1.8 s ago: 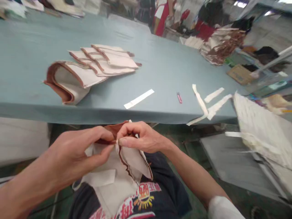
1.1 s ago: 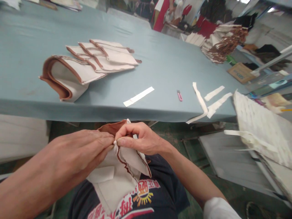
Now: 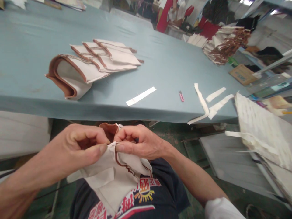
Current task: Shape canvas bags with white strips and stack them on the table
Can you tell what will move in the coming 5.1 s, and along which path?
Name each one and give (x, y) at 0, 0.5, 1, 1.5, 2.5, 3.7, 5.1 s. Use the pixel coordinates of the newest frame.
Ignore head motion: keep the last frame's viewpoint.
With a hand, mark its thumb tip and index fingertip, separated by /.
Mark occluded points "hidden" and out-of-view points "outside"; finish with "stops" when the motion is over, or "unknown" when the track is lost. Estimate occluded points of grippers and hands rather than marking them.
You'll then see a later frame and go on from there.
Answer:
cream canvas bag with brown lining: (116, 164) (117, 166) (114, 166) (112, 169) (115, 167) (115, 169) (115, 170)
left hand: (105, 148)/(98, 158) (104, 145)/(111, 154) (102, 142)/(99, 153) (106, 148)/(97, 159) (111, 145)/(105, 154) (111, 148)/(106, 162) (112, 151)/(104, 161)
right hand: (105, 158)/(119, 149) (105, 162)/(122, 149) (108, 151)/(119, 147) (101, 155)/(115, 149) (103, 157)/(121, 146) (116, 162)/(123, 155) (108, 162)/(122, 150)

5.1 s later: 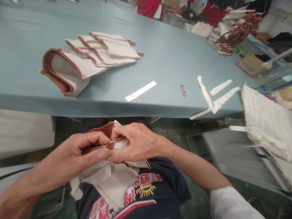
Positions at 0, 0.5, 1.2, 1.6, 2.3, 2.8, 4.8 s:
cream canvas bag with brown lining: (113, 167) (113, 165) (112, 162) (113, 164) (113, 167) (114, 163) (115, 160)
left hand: (110, 148)/(103, 158) (108, 145)/(107, 151) (104, 140)/(110, 145) (98, 146)/(111, 141) (111, 144)/(114, 150) (108, 147)/(104, 160) (112, 139)/(111, 151)
right hand: (106, 159)/(120, 146) (110, 154)/(121, 146) (117, 144)/(121, 144) (110, 142)/(118, 145) (119, 150)/(122, 152) (124, 149)/(125, 153) (123, 143)/(121, 143)

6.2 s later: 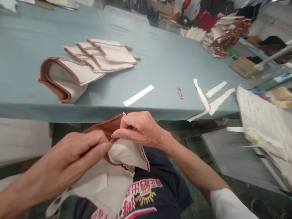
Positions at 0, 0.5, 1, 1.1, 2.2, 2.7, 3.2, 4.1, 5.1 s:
cream canvas bag with brown lining: (115, 163) (117, 157) (135, 146) (142, 149) (128, 156) (125, 159) (125, 162) (127, 162) (124, 158)
right hand: (105, 136)/(125, 136) (122, 118)/(125, 127) (127, 143)/(146, 129) (124, 153)/(144, 136) (113, 154)/(127, 142) (115, 148)/(125, 144) (114, 151)/(126, 145) (118, 148)/(123, 144) (115, 151)/(124, 147)

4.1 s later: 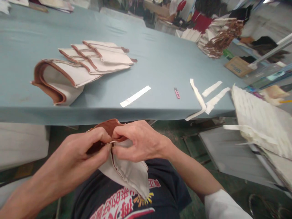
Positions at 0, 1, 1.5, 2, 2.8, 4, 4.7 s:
cream canvas bag with brown lining: (123, 163) (121, 159) (119, 160) (119, 159) (117, 160) (127, 164) (126, 164)
left hand: (106, 143)/(108, 153) (93, 154)/(114, 144) (100, 153)/(113, 146) (106, 147)/(107, 161) (102, 156)/(93, 178) (116, 139)/(120, 146) (114, 144)/(114, 157)
right hand: (114, 150)/(119, 146) (111, 152)/(120, 149) (115, 149)/(119, 148) (119, 149)/(118, 153) (115, 155)/(121, 145) (119, 144)/(127, 140) (107, 158)/(123, 142)

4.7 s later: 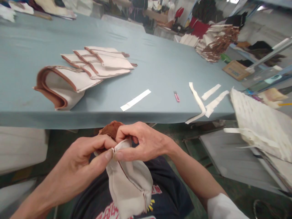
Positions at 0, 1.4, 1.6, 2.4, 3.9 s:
cream canvas bag with brown lining: (127, 170) (128, 177) (128, 173) stops
left hand: (114, 149)/(114, 163) (117, 159)/(116, 170) (113, 157)/(117, 164) (110, 162)/(108, 172) unknown
right hand: (108, 165)/(124, 147) (115, 162)/(124, 154) (115, 161)/(123, 154) (114, 160)/(120, 155) (117, 154)/(120, 156)

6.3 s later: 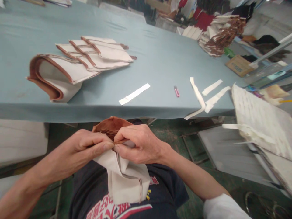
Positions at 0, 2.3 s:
left hand: (111, 143)/(101, 161) (100, 148)/(103, 161)

